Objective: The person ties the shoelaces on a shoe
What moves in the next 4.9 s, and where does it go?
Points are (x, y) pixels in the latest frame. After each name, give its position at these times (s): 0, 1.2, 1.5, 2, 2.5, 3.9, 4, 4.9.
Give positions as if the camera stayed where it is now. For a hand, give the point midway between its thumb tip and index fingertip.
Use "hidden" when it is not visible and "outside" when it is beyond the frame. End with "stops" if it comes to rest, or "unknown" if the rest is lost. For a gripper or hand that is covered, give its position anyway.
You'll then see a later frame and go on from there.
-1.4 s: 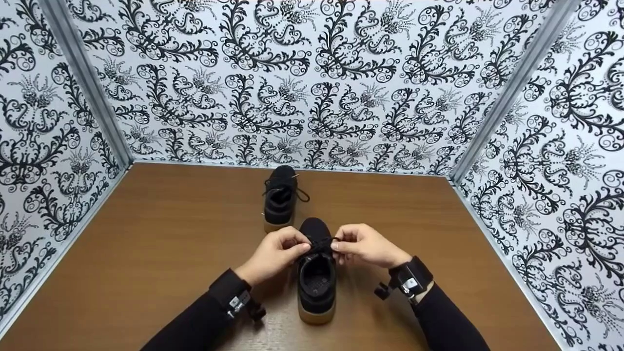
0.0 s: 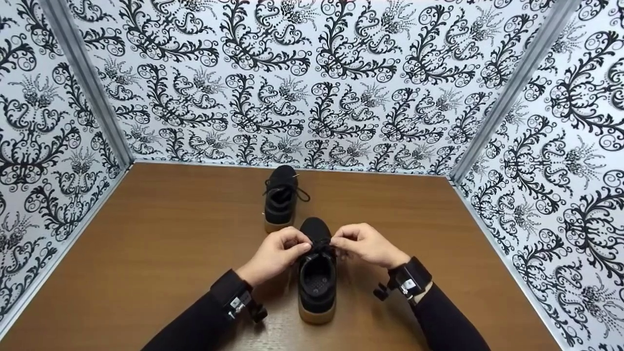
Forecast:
left hand: (312, 250) (308, 249) (308, 250) (308, 251) (310, 251) (305, 254) (303, 254) (296, 257)
right hand: (334, 249) (342, 248) (341, 247) (344, 248) (338, 259) (351, 256) stops

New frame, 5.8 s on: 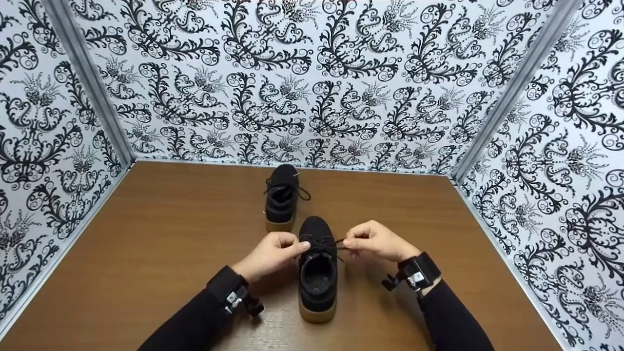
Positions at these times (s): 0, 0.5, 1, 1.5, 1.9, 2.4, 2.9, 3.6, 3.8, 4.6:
right hand: (350, 252) (340, 261) (338, 260) (337, 248) (339, 253) (348, 261) (358, 259) (350, 261) (346, 265) (341, 273)

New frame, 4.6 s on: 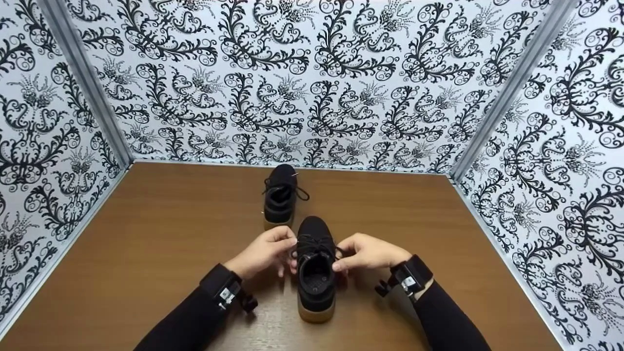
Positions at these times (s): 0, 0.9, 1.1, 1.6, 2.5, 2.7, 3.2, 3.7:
black sneaker with tan sole: (316, 269) (316, 269) (316, 269) (317, 270) (327, 211) (329, 202) (324, 199) (323, 201)
black shoelace: (318, 249) (318, 250) (318, 250) (318, 249) (326, 191) (328, 184) (322, 184) (322, 184)
left hand: (298, 247) (305, 270) (308, 271) (307, 269) (331, 214) (333, 212) (321, 205) (320, 208)
right hand: (340, 272) (337, 280) (335, 279) (335, 277) (346, 214) (347, 207) (341, 200) (338, 203)

